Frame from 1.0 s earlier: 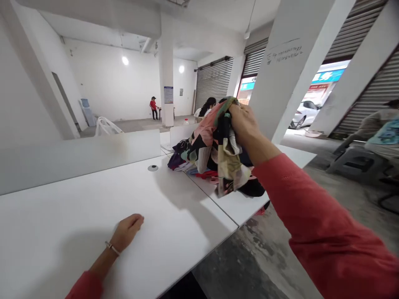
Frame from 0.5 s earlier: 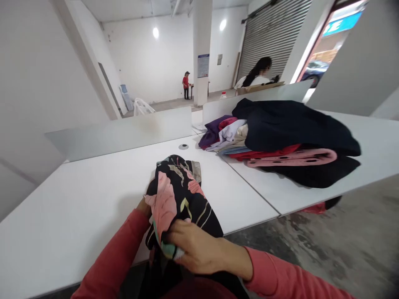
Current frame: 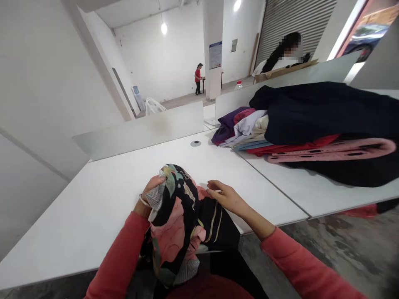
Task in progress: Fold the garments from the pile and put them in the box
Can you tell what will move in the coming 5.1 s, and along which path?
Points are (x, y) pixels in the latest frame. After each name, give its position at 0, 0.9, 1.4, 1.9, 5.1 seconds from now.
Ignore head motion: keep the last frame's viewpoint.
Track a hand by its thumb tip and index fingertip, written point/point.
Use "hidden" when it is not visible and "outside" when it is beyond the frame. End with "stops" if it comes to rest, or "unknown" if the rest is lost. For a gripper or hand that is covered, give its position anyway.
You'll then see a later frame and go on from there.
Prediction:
black floral shirt: (181, 220) (276, 235) outside (336, 292) hidden
left hand: (167, 179)/(170, 180) (207, 221)/(212, 220) (325, 281)/(328, 238) (286, 215)/(274, 209) unknown
right hand: (208, 189)/(206, 185) (337, 218)/(324, 212) unknown

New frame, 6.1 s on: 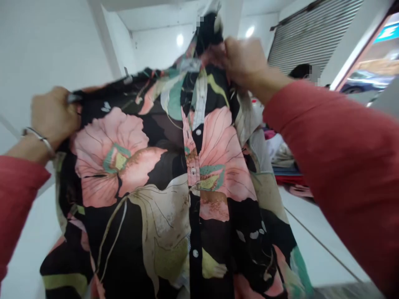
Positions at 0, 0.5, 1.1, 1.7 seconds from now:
black floral shirt: (171, 183) (170, 190) (170, 192) (178, 221)
right hand: (215, 48)/(226, 52) (195, 93)/(200, 97) (198, 116)/(203, 116) (290, 202)/(286, 185)

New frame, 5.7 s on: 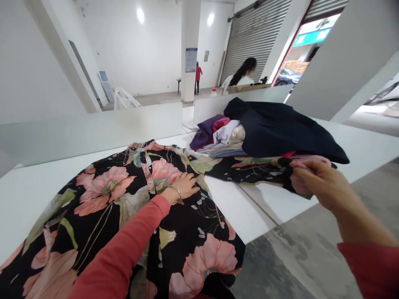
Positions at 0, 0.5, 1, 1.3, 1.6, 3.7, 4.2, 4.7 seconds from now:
black floral shirt: (137, 218) (129, 227) (131, 239) (135, 237) (144, 230) (144, 222) (137, 237) (113, 261)
left hand: (198, 189)/(197, 183) (175, 171)/(179, 179) (157, 185)/(167, 191) (144, 187)/(152, 174) (143, 164)/(148, 155) outside outside outside

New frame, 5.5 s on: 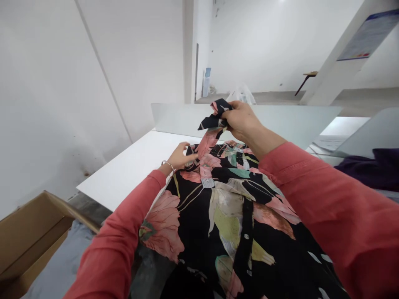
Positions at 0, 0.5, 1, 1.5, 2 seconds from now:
black floral shirt: (234, 220) (237, 217) (233, 216) (236, 208) (231, 213)
left hand: (198, 155)/(191, 146) (179, 167)/(178, 166) (180, 162)/(182, 157) (194, 155)/(198, 156) (189, 146)/(191, 145)
right hand: (220, 116)/(219, 107) (245, 143)/(244, 134) (256, 171)/(257, 172) (255, 180)/(257, 175) unknown

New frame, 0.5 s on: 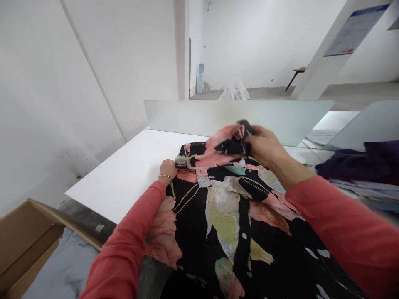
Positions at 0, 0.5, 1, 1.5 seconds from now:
black floral shirt: (234, 218) (230, 216) (232, 207) (228, 211)
left hand: (173, 167)/(173, 166) (175, 162)/(177, 156) (189, 154)/(193, 155) (184, 145)/(185, 144)
right hand: (241, 141)/(239, 132) (252, 169)/(252, 169) (251, 178)/(253, 173) unknown

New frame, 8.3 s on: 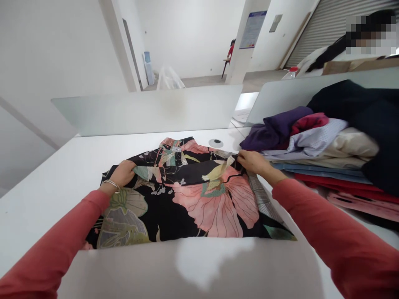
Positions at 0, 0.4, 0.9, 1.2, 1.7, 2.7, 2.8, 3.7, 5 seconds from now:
black floral shirt: (184, 195) (185, 197) (185, 199) (187, 198) (181, 193) (176, 195) (177, 194) (177, 200) (128, 217)
right hand: (238, 158)/(238, 159) (227, 162)/(227, 163) (198, 167)/(193, 159) (196, 157)/(195, 151) (243, 165)/(244, 160) (257, 167)/(259, 163) (255, 166)/(257, 162) (243, 171)/(242, 166) (128, 150)/(129, 144)

